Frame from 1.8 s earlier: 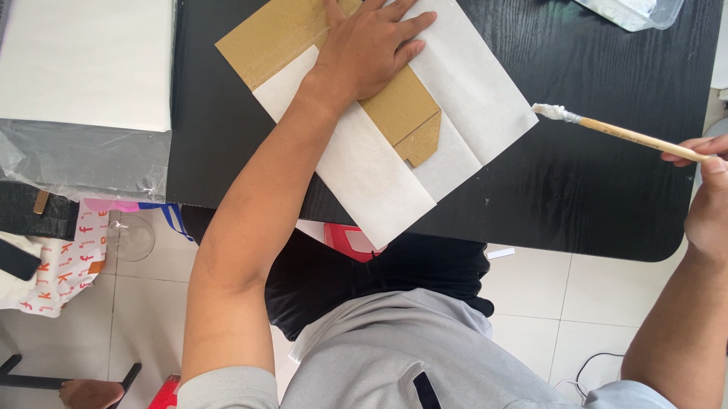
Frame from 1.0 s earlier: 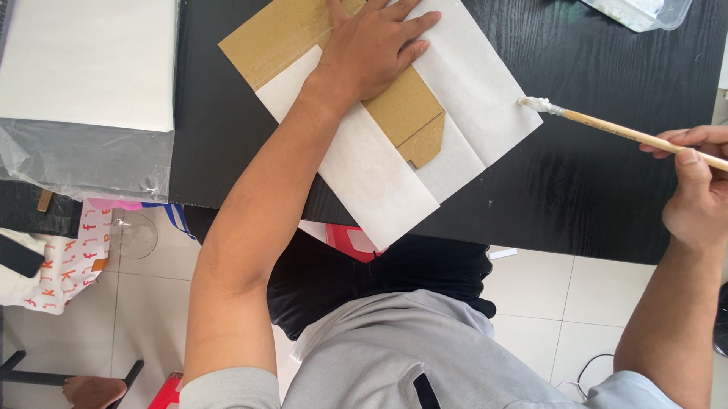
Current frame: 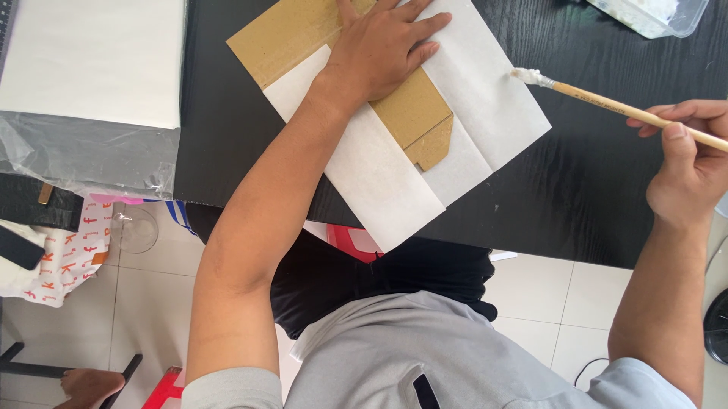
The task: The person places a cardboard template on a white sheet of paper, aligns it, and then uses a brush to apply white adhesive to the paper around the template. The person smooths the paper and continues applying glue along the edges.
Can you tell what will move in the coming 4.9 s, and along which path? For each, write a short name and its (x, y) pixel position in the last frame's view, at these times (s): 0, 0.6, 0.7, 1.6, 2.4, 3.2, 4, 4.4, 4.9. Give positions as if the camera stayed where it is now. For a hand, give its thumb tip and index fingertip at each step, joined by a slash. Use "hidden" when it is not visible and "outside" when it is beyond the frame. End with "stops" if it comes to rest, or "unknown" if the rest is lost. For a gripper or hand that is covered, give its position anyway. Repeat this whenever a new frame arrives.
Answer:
wooden-handled glue brush: (628, 110) (606, 72) (603, 71) (617, 107) (632, 136) (658, 131) (647, 145) (651, 130) (611, 31)
right hand: (675, 117)/(670, 115) (617, 69)/(619, 67) (612, 68)/(615, 65) (636, 106)/(637, 106) (667, 145)/(667, 137) (719, 157)/(694, 141) (711, 155)/(685, 147) (726, 147)/(694, 137) (649, 24)/(633, 29)

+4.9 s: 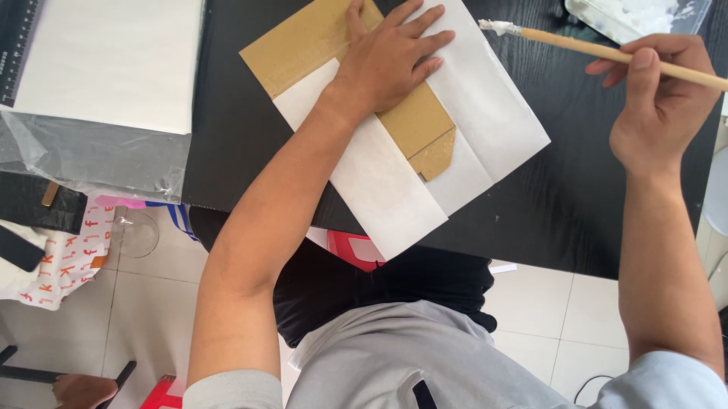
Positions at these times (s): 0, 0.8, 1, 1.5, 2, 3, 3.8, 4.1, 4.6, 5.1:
wooden-handled glue brush: (606, 52) (581, 29) (581, 35) (582, 46) (593, 54) (608, 93) (613, 114) (630, 79) (625, 12) outside
right hand: (642, 48)/(627, 51) (595, 14)/(583, 20) (592, 21)/(580, 25) (583, 38)/(582, 34) (598, 48)/(597, 44) (614, 77)/(615, 78) (623, 113)/(624, 105) (668, 96)/(659, 80) (635, 9)/(639, 9) outside/(563, 2)

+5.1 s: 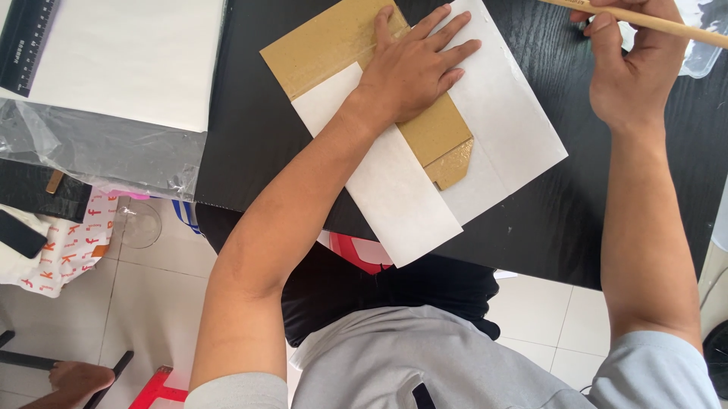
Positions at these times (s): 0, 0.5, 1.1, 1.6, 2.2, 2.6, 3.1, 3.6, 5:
wooden-handled glue brush: (609, 13) (601, 23) (602, 26) (616, 13) (614, 15) (608, 26) (602, 38) (601, 39) (618, 16)
right hand: (603, 8)/(595, 17) (587, 9)/(578, 14) (584, 12)/(577, 16) outside/(598, 7) outside/(598, 15) (577, 0)/(578, 20) (571, 18)/(571, 26) (569, 23)/(569, 27) (586, 2)/(573, 19)

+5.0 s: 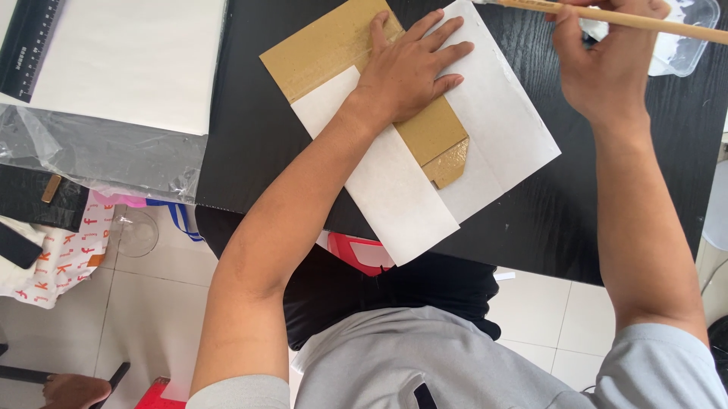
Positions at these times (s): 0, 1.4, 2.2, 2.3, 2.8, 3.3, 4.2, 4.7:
wooden-handled glue brush: (603, 16) (608, 27) (612, 23) (605, 25) (627, 25) (631, 23) outside outside
right hand: (572, 4)/(560, 20) (572, 17)/(572, 22) (581, 16)/(580, 19) (569, 19)/(566, 25) (615, 14)/(609, 22) (598, 8)/(595, 8) outside outside/(587, 2)

